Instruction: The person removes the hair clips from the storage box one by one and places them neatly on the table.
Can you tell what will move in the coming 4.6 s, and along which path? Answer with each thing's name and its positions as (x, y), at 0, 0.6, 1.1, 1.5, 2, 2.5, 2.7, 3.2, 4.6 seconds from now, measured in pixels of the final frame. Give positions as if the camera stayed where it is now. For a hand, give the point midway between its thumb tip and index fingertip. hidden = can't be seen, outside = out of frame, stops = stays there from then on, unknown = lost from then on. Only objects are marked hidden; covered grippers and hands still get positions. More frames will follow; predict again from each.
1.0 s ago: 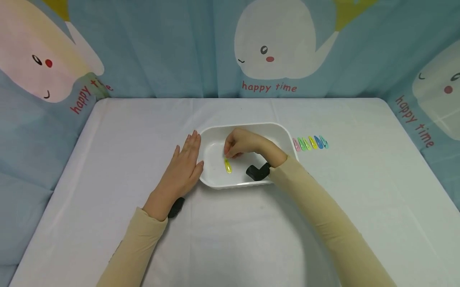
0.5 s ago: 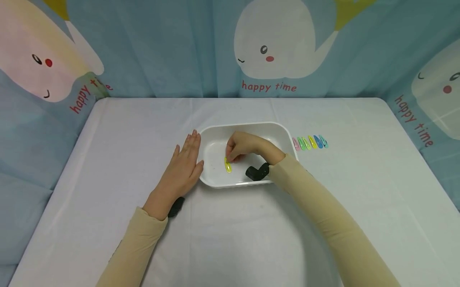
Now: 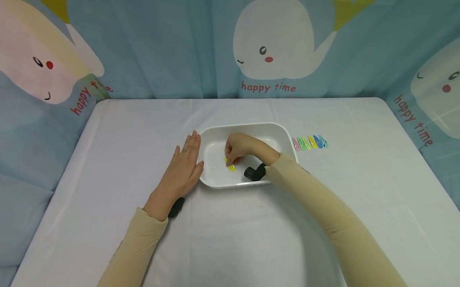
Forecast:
yellow hair clip: (230, 165) (230, 161) (234, 157) (240, 151) (246, 146) (257, 140) (262, 136) (271, 131) (306, 123)
right hand: (224, 163) (225, 161) (230, 156) (236, 150) (242, 146) (255, 140) (259, 136) (270, 131) (305, 121)

